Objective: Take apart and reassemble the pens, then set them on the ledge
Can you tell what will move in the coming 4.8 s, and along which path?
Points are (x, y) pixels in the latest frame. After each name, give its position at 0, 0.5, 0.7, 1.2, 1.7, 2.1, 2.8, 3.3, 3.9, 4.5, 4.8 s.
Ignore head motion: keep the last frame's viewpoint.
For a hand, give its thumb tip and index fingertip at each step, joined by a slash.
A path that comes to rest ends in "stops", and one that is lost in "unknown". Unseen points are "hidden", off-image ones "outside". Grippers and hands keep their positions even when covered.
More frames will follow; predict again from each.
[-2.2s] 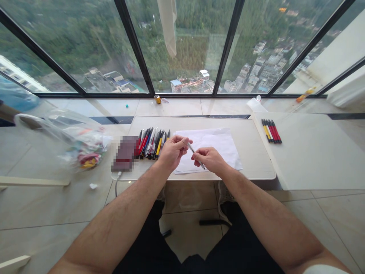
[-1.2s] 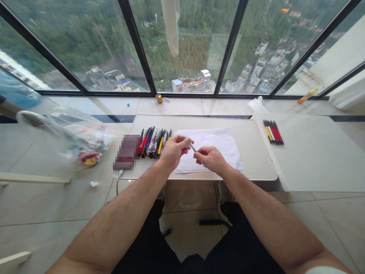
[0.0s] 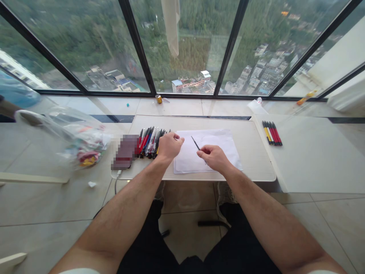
thin black pen refill: (196, 144) (195, 145) (194, 145) (194, 145) (199, 143) (200, 143) (179, 132) (189, 147) stops
small pen spring: hidden hidden (190, 138) (180, 130) hidden hidden (183, 144) stops
left hand: (184, 138)/(180, 139) (186, 138)/(182, 141) (192, 134)/(190, 139) (183, 129)/(180, 132) (190, 143)/(187, 145) (188, 139)/(184, 142) (178, 125)/(175, 128) (190, 137)/(187, 139) (179, 132)/(175, 139) (165, 138)/(162, 145) (157, 136)/(155, 141)
right hand: (198, 152)/(199, 156) (197, 154)/(198, 156) (197, 154)/(198, 157) (197, 154)/(198, 156) (201, 151)/(202, 154) (202, 151)/(202, 154) (203, 152)/(204, 153) (205, 149)/(208, 151) (199, 145)/(203, 144) (226, 136)/(228, 139) (239, 142)/(239, 143)

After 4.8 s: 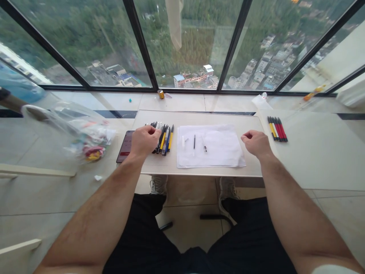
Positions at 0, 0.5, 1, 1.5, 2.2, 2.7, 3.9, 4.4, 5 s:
thin black pen refill: (194, 142) (194, 142) (194, 142) (194, 142) (194, 142) (194, 142) (201, 140) (202, 140) (216, 135)
pen clicker end with clear tube: (205, 148) (205, 148) (205, 148) (205, 148) (198, 151) (192, 153) (184, 158) (184, 157) (187, 157)
right hand: (243, 138)/(242, 139) (235, 137)/(234, 138) (233, 136)/(232, 138) (217, 139)/(218, 141) (205, 145)/(208, 148) (195, 152)/(195, 152) (201, 144)/(203, 144) (203, 144)/(204, 145) (211, 136)/(213, 135)

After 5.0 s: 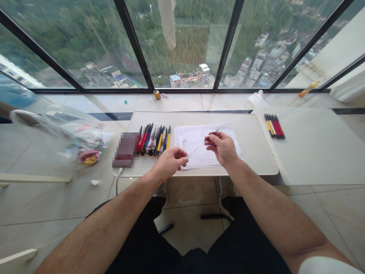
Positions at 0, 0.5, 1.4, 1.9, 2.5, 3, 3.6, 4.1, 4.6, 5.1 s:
thin black pen refill: (213, 134) (201, 143) (199, 144) (199, 143) (198, 144) (195, 143) stops
left hand: (190, 160)/(187, 158) (192, 159)/(188, 157) (189, 159)/(186, 156) (186, 162)/(190, 153) (188, 159)/(189, 151) (188, 158)/(187, 152) (184, 162)/(184, 155) stops
right hand: (209, 135)/(210, 135) (201, 141)/(199, 144) (198, 143)/(198, 146) (200, 142)/(199, 145) (198, 143)/(197, 148) (197, 142)/(193, 146) (188, 140)/(185, 139) (189, 140)/(188, 142) (193, 138)/(192, 137) (188, 140)/(188, 139)

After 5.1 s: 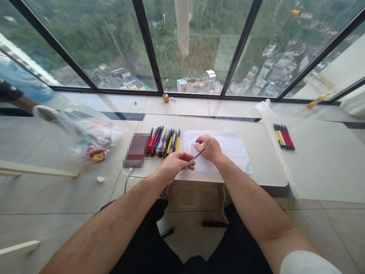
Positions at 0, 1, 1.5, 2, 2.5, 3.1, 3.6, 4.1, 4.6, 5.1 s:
clear pen barrel: (190, 146) (190, 146) (190, 146) (190, 146) (190, 146) (190, 146) (203, 142) (215, 137) (222, 136) (219, 136)
small pen spring: (200, 143) (212, 140) (221, 143) (219, 145) (215, 148) (210, 143) (211, 143) (211, 143) hidden hidden
left hand: (191, 166)/(193, 160) (191, 164)/(193, 158) (193, 163)/(195, 158) (194, 163)/(195, 158) (194, 164)/(196, 158) (193, 159)/(192, 155) stops
right hand: (196, 145)/(196, 143) (214, 140)/(213, 140) (221, 142)/(220, 140) (216, 144)/(216, 141) (213, 148)/(210, 143) (212, 146)/(207, 143) (198, 146)/(197, 145) (213, 141)/(213, 137) (221, 136)/(222, 134) (219, 137)/(220, 135)

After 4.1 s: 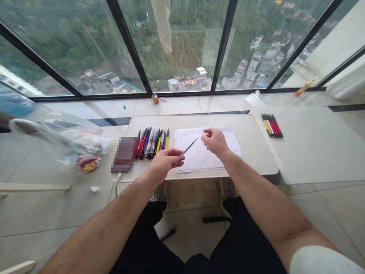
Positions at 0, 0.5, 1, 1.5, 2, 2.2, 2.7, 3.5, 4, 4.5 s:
clear pen barrel: (205, 133) (209, 131) (207, 132) (204, 135) (194, 143) (193, 144) stops
right hand: (203, 137)/(203, 133) (208, 131)/(210, 129) (207, 132)/(208, 130) (202, 135)/(204, 133) (195, 141)/(197, 139) (195, 141)/(197, 139) (194, 142)/(196, 140) (193, 140)/(199, 143) (198, 137)/(198, 138) (197, 137)/(198, 137)

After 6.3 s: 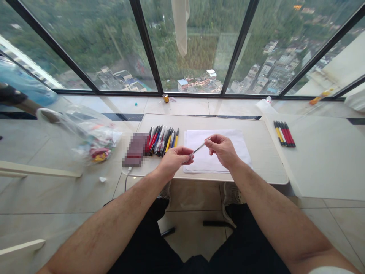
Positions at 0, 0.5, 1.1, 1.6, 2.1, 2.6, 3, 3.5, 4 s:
clear pen barrel: (201, 147) (202, 147) (202, 147) (202, 147) (203, 147) (203, 147) (203, 147) (193, 135) (187, 137)
thin black pen refill: (200, 148) (200, 148) (201, 149) (201, 148) (201, 148) (201, 148) (202, 147) (193, 137) (188, 138)
left hand: (194, 157)/(193, 153) (196, 156)/(195, 155) (198, 157)/(196, 159) (196, 157)/(196, 158) (197, 156)/(196, 158) (198, 157)/(197, 158) (199, 157)/(198, 158) (193, 148)/(192, 149) (194, 149)/(192, 150)
right hand: (206, 142)/(206, 142) (207, 141)/(205, 140) (206, 141)/(208, 143) (206, 141)/(208, 143) (207, 141)/(209, 143) (207, 140)/(207, 141) (207, 140)/(207, 141) (202, 142)/(203, 142) (193, 165)/(192, 155)

